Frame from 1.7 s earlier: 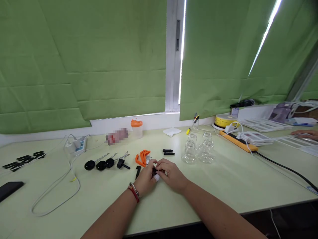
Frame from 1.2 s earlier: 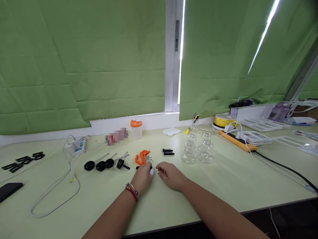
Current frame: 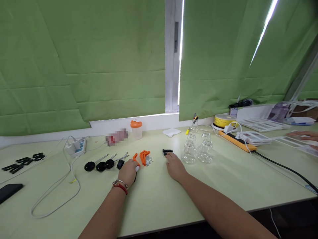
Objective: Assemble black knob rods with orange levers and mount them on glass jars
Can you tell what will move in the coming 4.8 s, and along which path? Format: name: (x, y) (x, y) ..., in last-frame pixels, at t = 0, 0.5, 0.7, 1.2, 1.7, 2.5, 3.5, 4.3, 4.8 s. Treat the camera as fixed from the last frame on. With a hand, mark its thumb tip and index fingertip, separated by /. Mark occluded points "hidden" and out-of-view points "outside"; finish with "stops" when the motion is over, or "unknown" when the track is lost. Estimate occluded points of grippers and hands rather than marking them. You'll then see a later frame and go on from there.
black plastic nozzle piece: (166, 154) (164, 159) (158, 170) (157, 173) (158, 177) (155, 171) (155, 172) (150, 175) (151, 173)
left hand: (137, 166)/(138, 170) (138, 163)/(140, 165) (153, 173)/(156, 165) (152, 184)/(161, 177) (155, 185)/(165, 184) (155, 169)/(159, 170) (154, 168)/(155, 168) (153, 167)/(151, 171) (155, 172)/(151, 171)
right hand: (168, 163)/(164, 158) (169, 161)/(164, 160) (161, 171)/(157, 172) (170, 155)/(165, 153) (169, 156)/(164, 156) (168, 159)/(162, 160) (172, 160)/(169, 160) unknown

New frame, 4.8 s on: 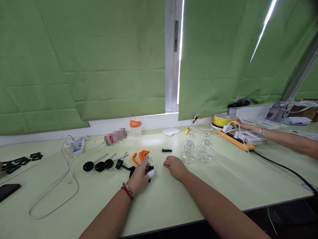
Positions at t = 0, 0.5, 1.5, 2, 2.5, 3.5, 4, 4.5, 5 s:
left hand: (154, 171)/(150, 171) (158, 174)/(155, 172) stops
right hand: (166, 165)/(166, 171) (162, 161)/(158, 159) (157, 166)/(153, 166) (157, 165)/(153, 165) (162, 172)/(163, 165) (168, 168)/(161, 162) (162, 160)/(158, 154) (157, 163)/(155, 159) (157, 164)/(155, 160)

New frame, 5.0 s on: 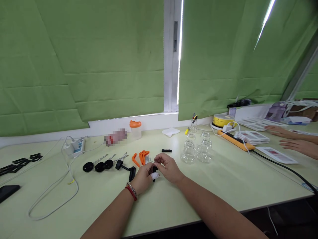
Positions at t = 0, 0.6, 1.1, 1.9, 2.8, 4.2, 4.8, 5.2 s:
black plastic nozzle piece: (155, 173) (154, 173) (153, 173) hidden hidden (136, 170) stops
black plastic nozzle piece: (167, 151) (167, 151) (167, 151) (164, 150) (163, 157) (155, 174) (153, 176) (150, 171)
right hand: (156, 164)/(155, 161) (157, 167)/(155, 167) (158, 170)/(154, 170) (169, 159)/(165, 151) (168, 160)/(162, 159) (166, 161)/(161, 159) (165, 165)/(160, 161) (167, 167)/(164, 163)

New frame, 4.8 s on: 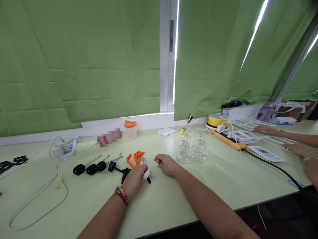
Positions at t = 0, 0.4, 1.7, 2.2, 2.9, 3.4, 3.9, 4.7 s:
black plastic nozzle piece: (148, 179) (145, 173) (147, 173) stops
right hand: (160, 166)/(155, 162) (162, 168)/(159, 164) (164, 163)/(161, 156) (162, 167)/(160, 169) (151, 168)/(149, 169) (151, 168)/(149, 169) (153, 164)/(151, 165) (156, 160)/(152, 156)

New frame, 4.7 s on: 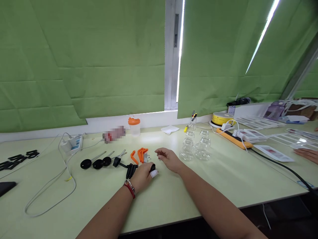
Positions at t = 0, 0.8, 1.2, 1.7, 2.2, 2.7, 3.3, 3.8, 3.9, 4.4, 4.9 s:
black plastic nozzle piece: (128, 171) (128, 171) (128, 171) (128, 171) (128, 171) (128, 171) (128, 171) (136, 173) (138, 173) (146, 176) hidden
black plastic nozzle piece: (131, 171) (131, 171) (131, 171) (131, 171) (131, 171) (131, 171) (131, 171) (138, 173) (140, 173) (148, 176) hidden
black plastic nozzle piece: (134, 169) (134, 169) (134, 169) hidden hidden hidden hidden (135, 175) (134, 175) (150, 177) hidden
black plastic nozzle piece: (153, 168) (152, 168) (152, 167) (151, 161) (151, 166) (153, 167) (154, 166) (158, 171) (156, 172) (154, 175) hidden
left hand: (156, 171)/(153, 174) (156, 171)/(155, 171) (156, 170)/(155, 172) (141, 161)/(142, 162) (147, 170)/(151, 166) (149, 170)/(152, 171) (149, 168)/(151, 170) (135, 165)/(134, 165) (137, 165)/(135, 168) (146, 167)/(147, 169) (134, 160)/(135, 158)
right hand: (159, 156)/(155, 153) (155, 164)/(153, 162) (155, 169)/(154, 167) (156, 163)/(157, 163) (159, 167)/(156, 166) (159, 165)/(156, 166) (156, 168)/(153, 166) (159, 163)/(153, 164) (157, 164)/(151, 164) (150, 165)/(147, 166) (145, 179)/(143, 168)

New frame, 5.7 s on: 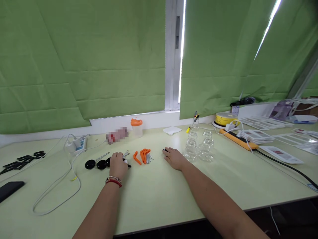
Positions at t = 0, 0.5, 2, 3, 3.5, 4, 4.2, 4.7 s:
black knob with metal rod: (125, 161) (124, 161) (123, 156) (141, 163) (145, 163) (148, 166) (148, 167) (149, 171)
orange lever: (136, 158) (136, 158) (133, 179) (156, 157) (154, 157) (152, 163) (152, 164) (150, 168)
left hand: (124, 160)/(124, 156) (127, 160)/(124, 158) (129, 156)/(125, 153) (148, 166)/(147, 157) (151, 169)/(150, 157) (155, 172)/(154, 161) (155, 174)/(153, 161) (156, 178)/(154, 164)
right hand: (166, 157)/(162, 151) (165, 158)/(162, 151) (148, 184)/(148, 186) (160, 163)/(157, 160) (159, 165)/(156, 161) (161, 168)/(158, 165) (160, 169)/(158, 168) (160, 172)/(157, 170)

